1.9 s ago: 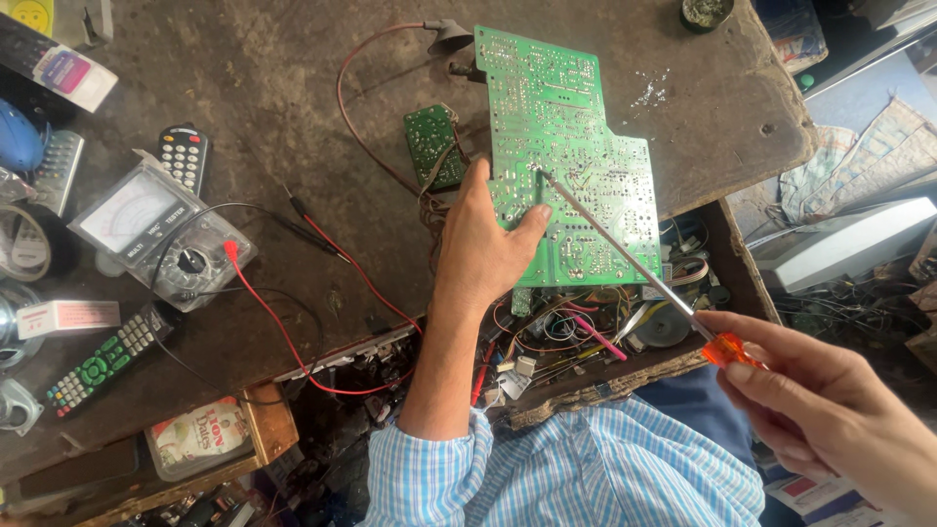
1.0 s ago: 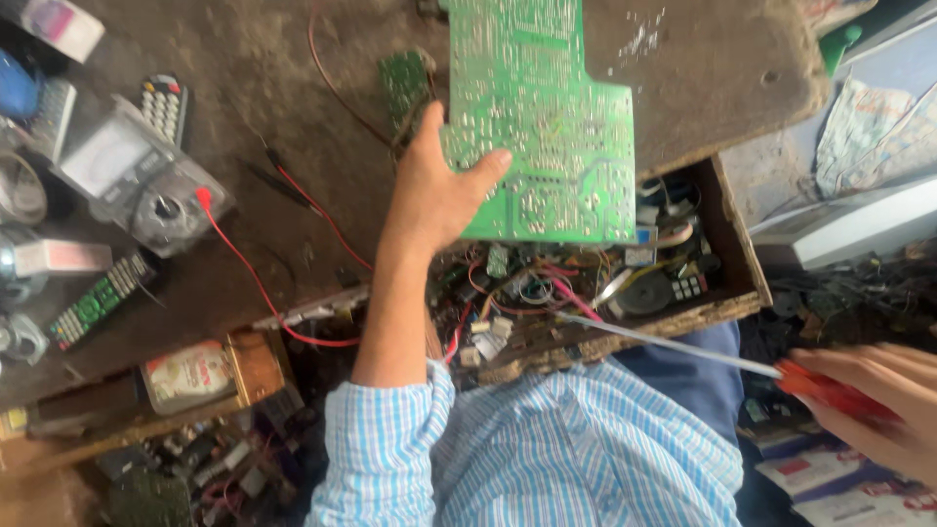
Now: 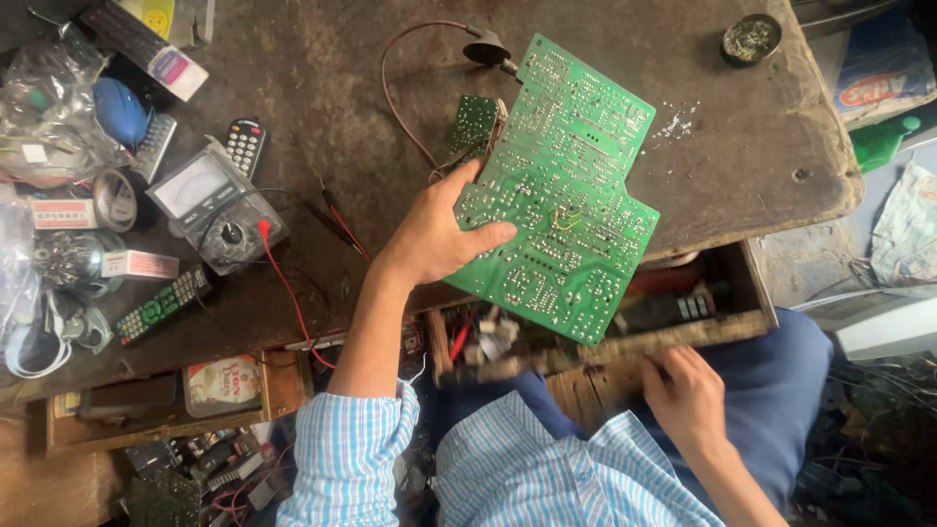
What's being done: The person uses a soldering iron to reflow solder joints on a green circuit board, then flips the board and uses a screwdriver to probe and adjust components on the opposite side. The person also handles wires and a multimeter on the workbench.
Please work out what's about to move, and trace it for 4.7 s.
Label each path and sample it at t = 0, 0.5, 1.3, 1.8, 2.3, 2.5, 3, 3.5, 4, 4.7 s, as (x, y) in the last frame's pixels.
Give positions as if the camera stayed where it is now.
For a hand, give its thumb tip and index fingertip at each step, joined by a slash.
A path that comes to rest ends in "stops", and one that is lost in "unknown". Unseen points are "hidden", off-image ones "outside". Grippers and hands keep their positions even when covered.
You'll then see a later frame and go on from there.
large green circuit board with attached wires: (559, 193) (556, 210) (565, 188) (565, 188) (565, 188) (565, 188) (565, 195) (583, 193) stops
yellow-handled soldering iron: hidden hidden (828, 334) (896, 290) outside outside (827, 103) (759, 290) (675, 303) (656, 290)
wooden drawer full of wires and tools: (608, 319) (635, 312) (658, 271) stops
left hand: (509, 231)/(500, 169) (501, 248)/(489, 178) unknown
right hand: (641, 359)/(656, 364) (571, 319)/(578, 323) (829, 361)/(803, 343) outside outside (929, 173)/outside (879, 125)/(859, 118) (776, 301)/(756, 304) (694, 328)/(704, 297) (677, 320)/(676, 289)

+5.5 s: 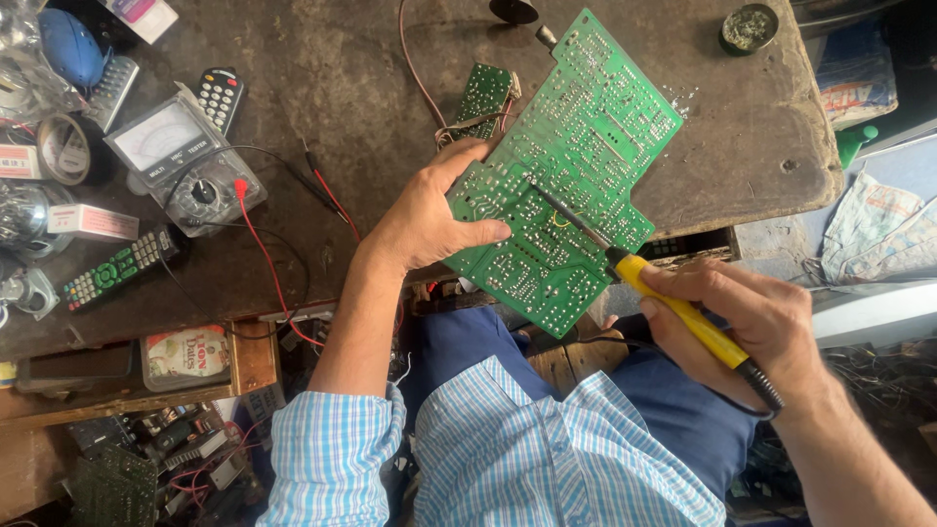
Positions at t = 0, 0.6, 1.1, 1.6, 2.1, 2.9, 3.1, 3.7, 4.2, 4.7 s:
yellow-handled soldering iron: (635, 274) outside (817, 116) (778, 185) (603, 317) (594, 309) (592, 311) (593, 311) (599, 304) (732, 302)
right hand: (650, 304)/(649, 276) (811, 316)/(818, 296) (840, 132)/(837, 116) (791, 218)/(787, 196) (600, 347)/(613, 333) (588, 340)/(595, 324) (587, 341)/(594, 325) (586, 338)/(595, 323) (593, 322)/(604, 313) (732, 266)/(747, 254)

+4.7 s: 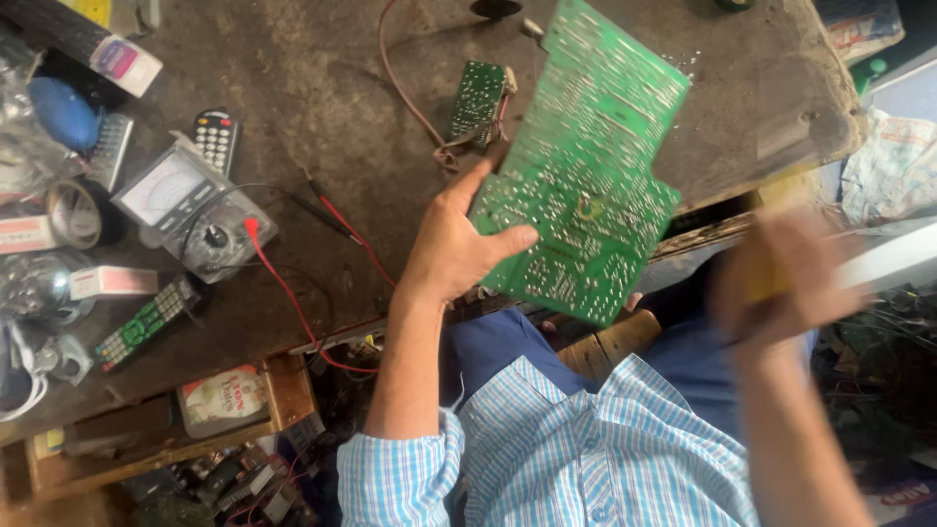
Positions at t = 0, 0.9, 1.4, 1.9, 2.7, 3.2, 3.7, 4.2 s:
large green circuit board with attached wires: (590, 164) (579, 161) (576, 159) stops
yellow-handled soldering iron: (764, 263) (658, 279) (642, 279) (654, 267) (650, 255) (672, 252) (636, 261) (687, 239)
right hand: (759, 226)/(774, 212) (672, 302)/(683, 270) (652, 305)/(658, 282) (668, 295)/(674, 263) (664, 285)/(669, 252) (686, 279)/(694, 247) (650, 294)/(646, 272) (702, 256)/(711, 234)

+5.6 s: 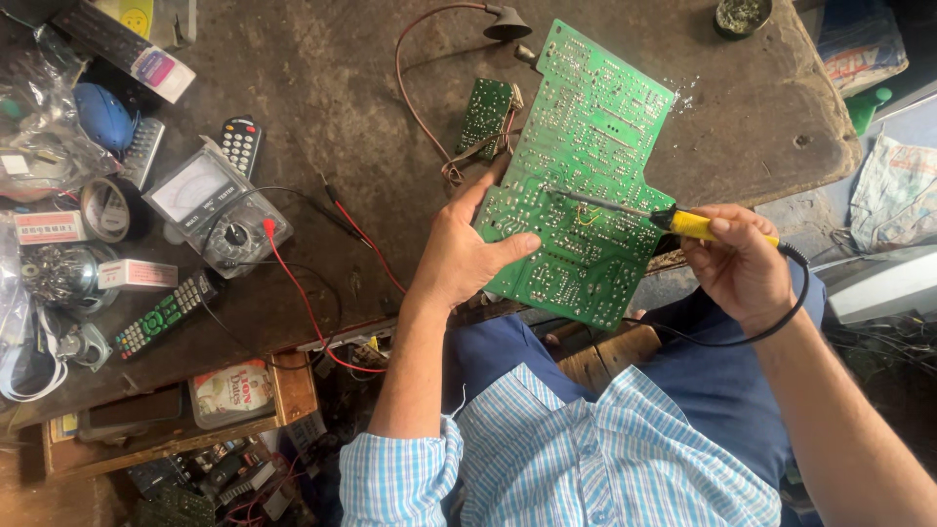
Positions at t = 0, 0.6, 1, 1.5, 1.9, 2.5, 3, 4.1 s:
large green circuit board with attached wires: (583, 176) (586, 179) (592, 185) (596, 188) (596, 192) (491, 122) (496, 133) (467, 138)
yellow-handled soldering iron: (679, 222) (666, 264) (814, 235) (885, 214) (918, 251) (750, 307) (662, 328) hidden
left hand: (535, 240)/(513, 159) (531, 241)/(511, 159) (528, 238)/(509, 159) (492, 191)/(497, 156) (488, 179)/(473, 135) (463, 62)/outside (541, 105)/(541, 43) (481, 209)/(473, 210)
right hand: (722, 224)/(704, 221) (690, 282)/(690, 261) (789, 279)/(801, 260) (891, 269)/(904, 256) (911, 323)/(923, 289) (754, 362)/(772, 320) (685, 366)/(684, 328) (631, 303)/(642, 285)

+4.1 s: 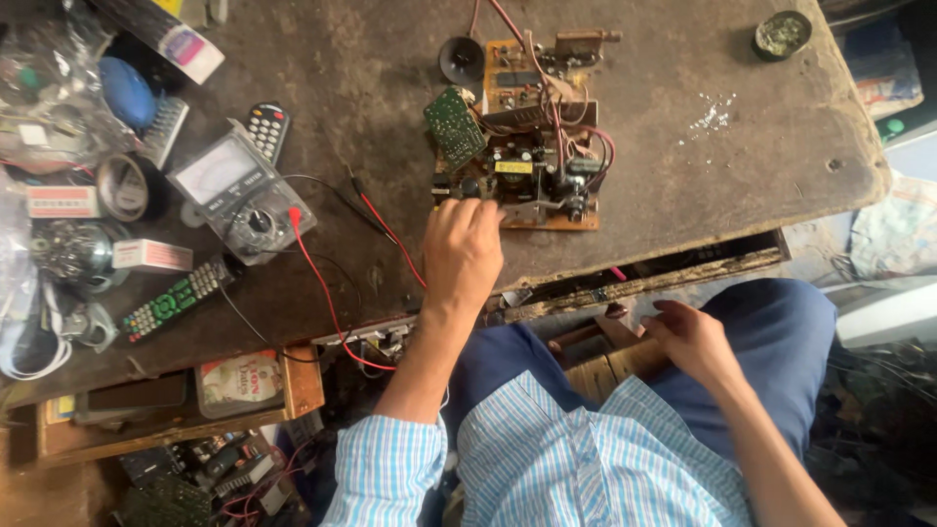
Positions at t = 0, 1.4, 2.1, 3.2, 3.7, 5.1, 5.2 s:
large green circuit board with attached wires: (524, 143) (561, 164) stops
long screwdriver with orange-red handle: hidden (610, 321) (693, 369) (549, 293) (556, 284) (647, 250) (643, 244)
left hand: (505, 214)/(497, 215) (471, 262)/(457, 268) (698, 376)/(698, 349) (413, 225)/(467, 258) (466, 230)/(519, 266) (514, 114)/(523, 95) (517, 112)/(528, 94)
right hand: (640, 317)/(650, 300) (710, 335)/(704, 313) (775, 419)/(776, 367) (645, 364)/(660, 326) (629, 359)/(645, 327) (680, 325)/(700, 295) (673, 316)/(690, 286)

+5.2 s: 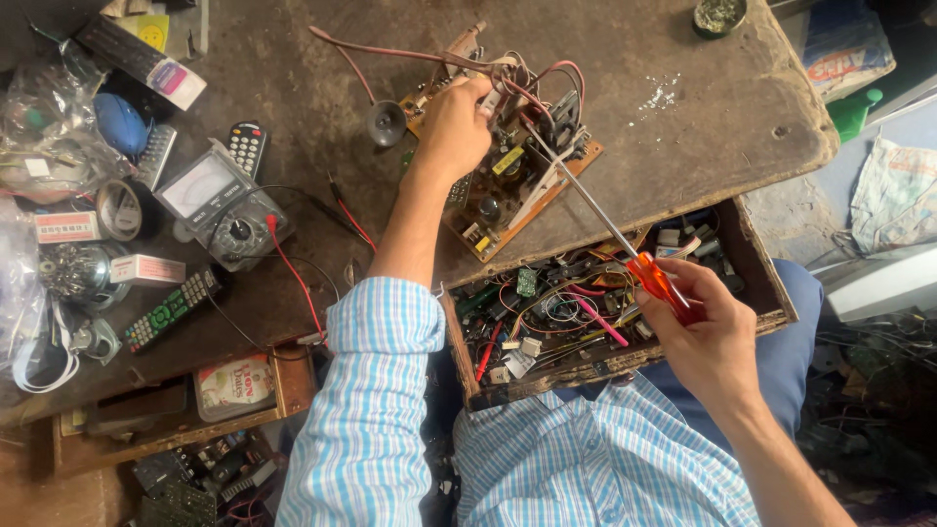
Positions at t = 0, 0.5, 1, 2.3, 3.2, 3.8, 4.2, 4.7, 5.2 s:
long screwdriver with orange-red handle: (611, 227) (603, 219) (599, 215) (595, 215) (607, 214) (620, 214) stops
left hand: (483, 111)/(492, 93) (487, 116)/(502, 91) (484, 117)/(499, 97) (483, 122)/(503, 95) (501, 109)/(510, 97) stops
right hand: (645, 294)/(660, 264) (633, 279)/(644, 248) (629, 277)/(641, 246) (640, 260)/(635, 252) (708, 262)/(672, 261) (689, 265)/(695, 255) (694, 265)/(697, 253) (704, 267)/(709, 254) (711, 270)/(707, 260)

